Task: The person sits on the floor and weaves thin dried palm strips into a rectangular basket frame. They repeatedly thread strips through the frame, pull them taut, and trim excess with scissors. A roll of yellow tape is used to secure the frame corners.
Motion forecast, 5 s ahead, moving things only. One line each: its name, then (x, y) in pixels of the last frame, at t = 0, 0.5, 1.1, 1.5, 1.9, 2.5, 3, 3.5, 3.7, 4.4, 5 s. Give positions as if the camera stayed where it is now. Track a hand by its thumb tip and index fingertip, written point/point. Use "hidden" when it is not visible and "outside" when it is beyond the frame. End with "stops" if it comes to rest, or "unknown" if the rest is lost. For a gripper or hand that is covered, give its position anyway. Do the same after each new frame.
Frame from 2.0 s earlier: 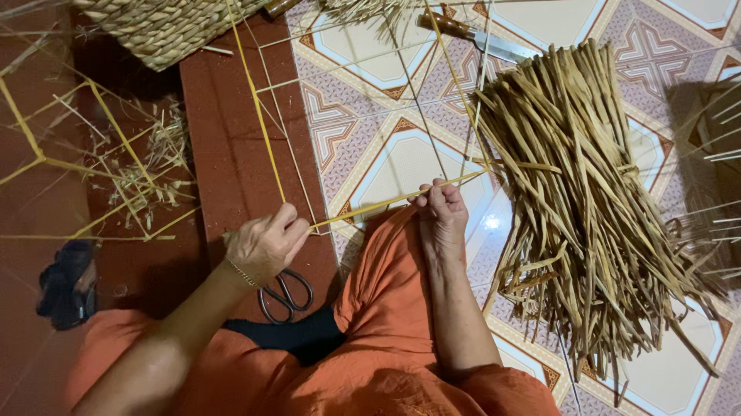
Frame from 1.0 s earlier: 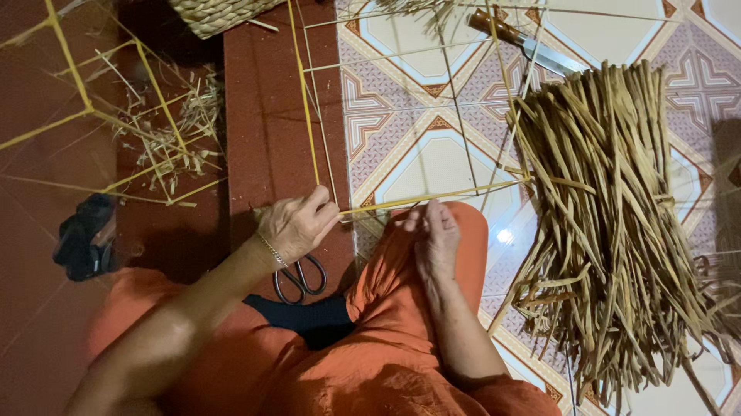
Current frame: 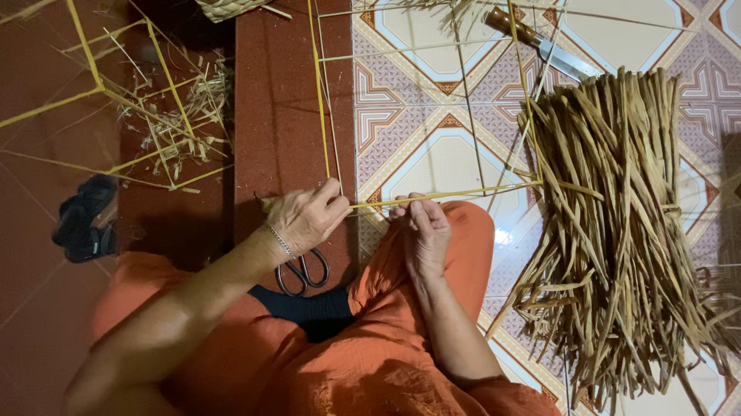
rectangular wire basket frame, partly taped: (426, 75) (424, 76) (423, 77) (421, 77) (419, 74) (423, 77) (423, 77) (427, 81) (424, 80) (420, 72) (422, 56)
left hand: (343, 207)/(332, 208) (345, 210)/(334, 208) (345, 210)/(334, 210) (344, 210)/(333, 211) (339, 208)/(345, 198) (345, 216)/(332, 211) (338, 210)/(332, 211) (346, 209)/(334, 207) (348, 211)/(335, 207) (339, 211)/(334, 211) (337, 198)/(327, 201)
right hand: (417, 205)/(413, 197) (414, 204)/(412, 194) (427, 205)/(418, 192) (406, 202)/(394, 195) (359, 208)/(349, 196) (460, 205)/(453, 213) (452, 190)/(447, 204) (506, 178)/(485, 183) (521, 181)/(511, 179) (544, 183)/(529, 181) (540, 166)/(532, 163)

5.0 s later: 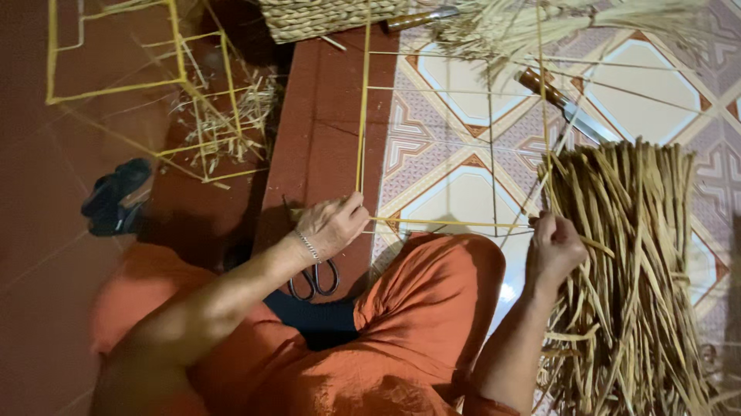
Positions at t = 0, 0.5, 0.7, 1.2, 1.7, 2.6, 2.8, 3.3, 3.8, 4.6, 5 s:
rectangular wire basket frame, partly taped: (457, 104) (455, 106) (450, 97) (440, 86) (437, 80) (438, 81) (442, 86) (432, 90) (430, 91) (451, 87) (415, 56)
roll of yellow tape: (306, 217) hidden hidden hidden hidden hidden hidden (349, 208) (332, 220) (355, 218) (353, 187)
left hand: (363, 217)/(354, 218) (362, 211)/(350, 212) (363, 206)/(353, 206) (367, 204)/(368, 204) (365, 204)/(362, 201) (371, 202)/(367, 201) (373, 205)/(366, 203) (352, 210)/(345, 176) (334, 207)/(340, 200) (353, 212)/(355, 213) (340, 198)/(352, 203)
right hand: (553, 216)/(545, 212) (542, 200)/(545, 194) (517, 175)/(531, 168) (367, 87)/(365, 100) (372, 79)/(368, 89) (360, 101)/(362, 122) (357, 132)/(362, 151) (366, 181)/(367, 182) (362, 193)/(365, 191) (364, 188)/(371, 192) (382, 131)/(388, 140)

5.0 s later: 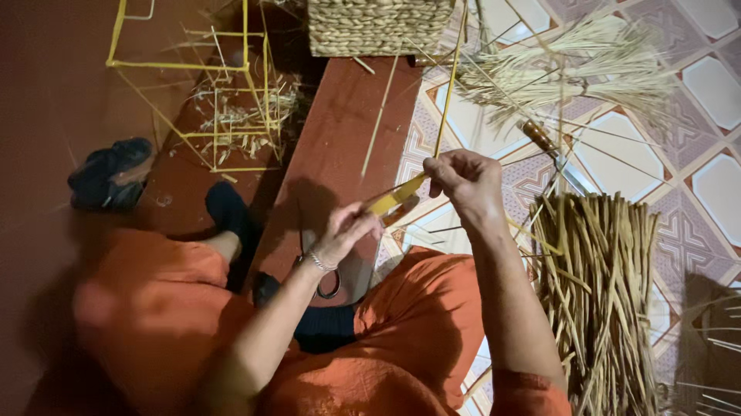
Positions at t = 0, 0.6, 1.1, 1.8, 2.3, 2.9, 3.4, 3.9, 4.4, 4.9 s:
rectangular wire basket frame, partly taped: (469, 104) (437, 92) (454, 114) (457, 115) (449, 123) (454, 120) (463, 121) (474, 97) (485, 96) (485, 98)
roll of yellow tape: (384, 209) (366, 207) (406, 227) (398, 197) (331, 164) (329, 170) (314, 165) (359, 197) (390, 192) (392, 192)
left hand: (373, 217)/(379, 224) (328, 205)/(351, 214) (396, 226)/(407, 228) (403, 188)/(384, 198) (359, 174)/(327, 169) (368, 173)/(368, 170) (380, 177)/(369, 178) (410, 202)/(407, 206) (440, 209)/(438, 210) (445, 208)/(435, 213)
right hand: (429, 162)/(431, 171) (451, 181)/(442, 190) (485, 211)/(478, 214) (482, 216)/(480, 207) (489, 219)/(497, 203) (491, 217)/(513, 207) (484, 214)/(499, 211) (535, 185)/(541, 200) (551, 205)/(537, 203) (530, 201)/(523, 190)

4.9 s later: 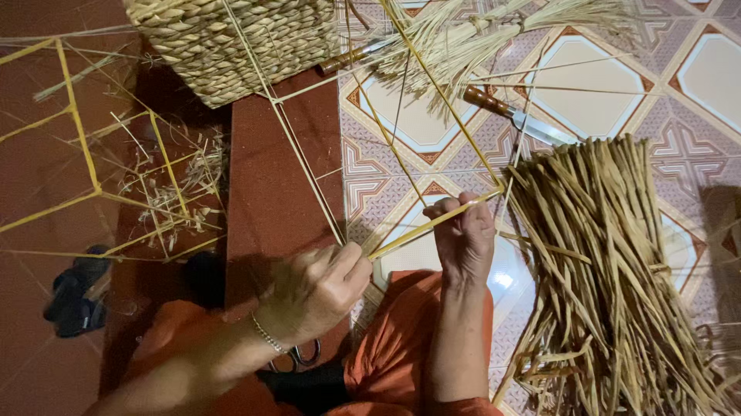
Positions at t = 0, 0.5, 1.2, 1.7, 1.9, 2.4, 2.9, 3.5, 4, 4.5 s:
rectangular wire basket frame, partly taped: (370, 110) (362, 118) (368, 122) (364, 113) (359, 114) (364, 111) (362, 112) (338, 109) (358, 110) (358, 114)
left hand: (361, 266)/(350, 277) (356, 270)/(351, 270) (358, 260)/(357, 259) (357, 257)/(353, 264) (357, 255)/(352, 262) (343, 264)/(344, 263) (366, 259)/(355, 262) (371, 248)/(373, 223) (364, 246)/(358, 239) (351, 257)/(349, 253)
right hand: (472, 211)/(463, 197) (470, 204)/(466, 208) (453, 221)/(454, 193) (451, 217)/(447, 213) (453, 213)/(460, 199) (456, 219)/(469, 203) (405, 229)/(397, 229) (375, 238)/(383, 234) (390, 236)/(379, 240) (452, 205)/(439, 202)

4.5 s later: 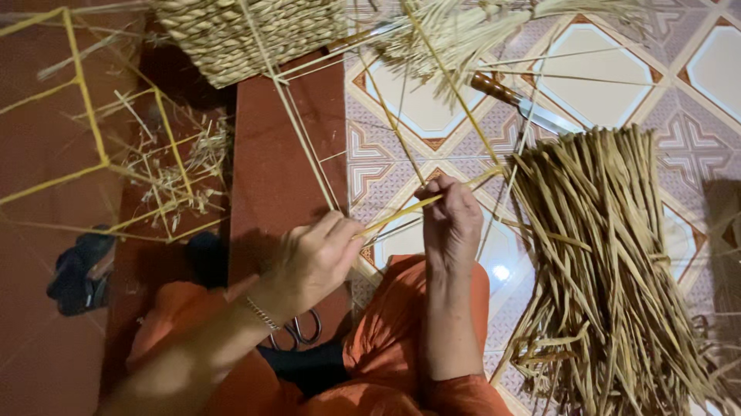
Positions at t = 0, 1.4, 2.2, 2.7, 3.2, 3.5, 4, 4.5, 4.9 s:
rectangular wire basket frame, partly taped: (370, 92) (375, 104) (379, 96) (421, 76) (452, 86) (438, 92) (389, 129) (375, 129) (365, 134)
roll of yellow tape: hidden (317, 254) (298, 238) (414, 245) (518, 295) (522, 293) (581, 241) (556, 223) (540, 227)
left hand: (360, 235)/(357, 231) (336, 279)/(329, 244) (333, 256)/(314, 252) (394, 269)/(395, 251) (242, 56)/(219, 40) (202, 13)/(210, 12) (223, 153)/(223, 147) (393, 247)/(398, 224) (516, 276)/(523, 241)
right hand: (462, 188)/(448, 185) (399, 215)/(388, 225) (389, 229)/(380, 229) (476, 222)/(474, 223) (568, 241)/(561, 254) (578, 241)/(574, 252) (584, 180)/(574, 180) (561, 163)/(547, 164) (550, 168)/(538, 171)

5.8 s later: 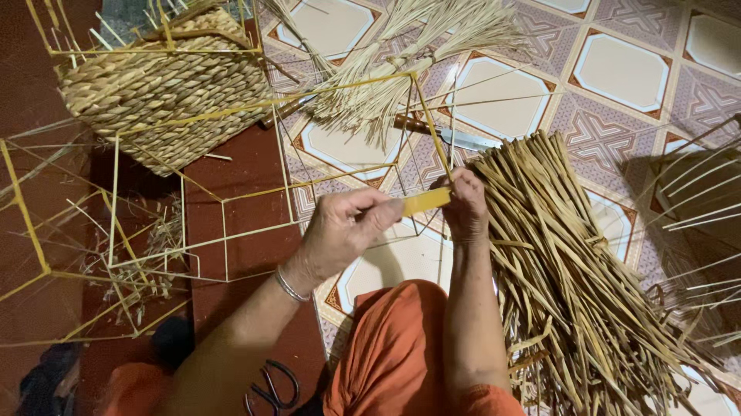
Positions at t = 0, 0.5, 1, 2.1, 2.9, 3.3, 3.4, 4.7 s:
rectangular wire basket frame, partly taped: (292, 181) (294, 169) (304, 169) (349, 163) (323, 180) (328, 180) (327, 181) (318, 187)
roll of yellow tape: (408, 206) (347, 205) (269, 232) (131, 266) (117, 254) hidden hidden (181, 305)
left hand: (396, 206)/(400, 213) (348, 187)/(346, 203) (253, 212)/(259, 233) (123, 242)/(128, 256) (152, 234)/(118, 249) (154, 232)/(153, 225) (156, 234)/(162, 226) (221, 290)/(204, 287)
right hand: (457, 180)/(451, 184) (451, 172)/(456, 180) (463, 165)/(470, 174) (481, 161)/(492, 177) (480, 164)/(491, 178) (485, 158)/(494, 169) (491, 155)/(499, 164) (479, 133)/(473, 125)

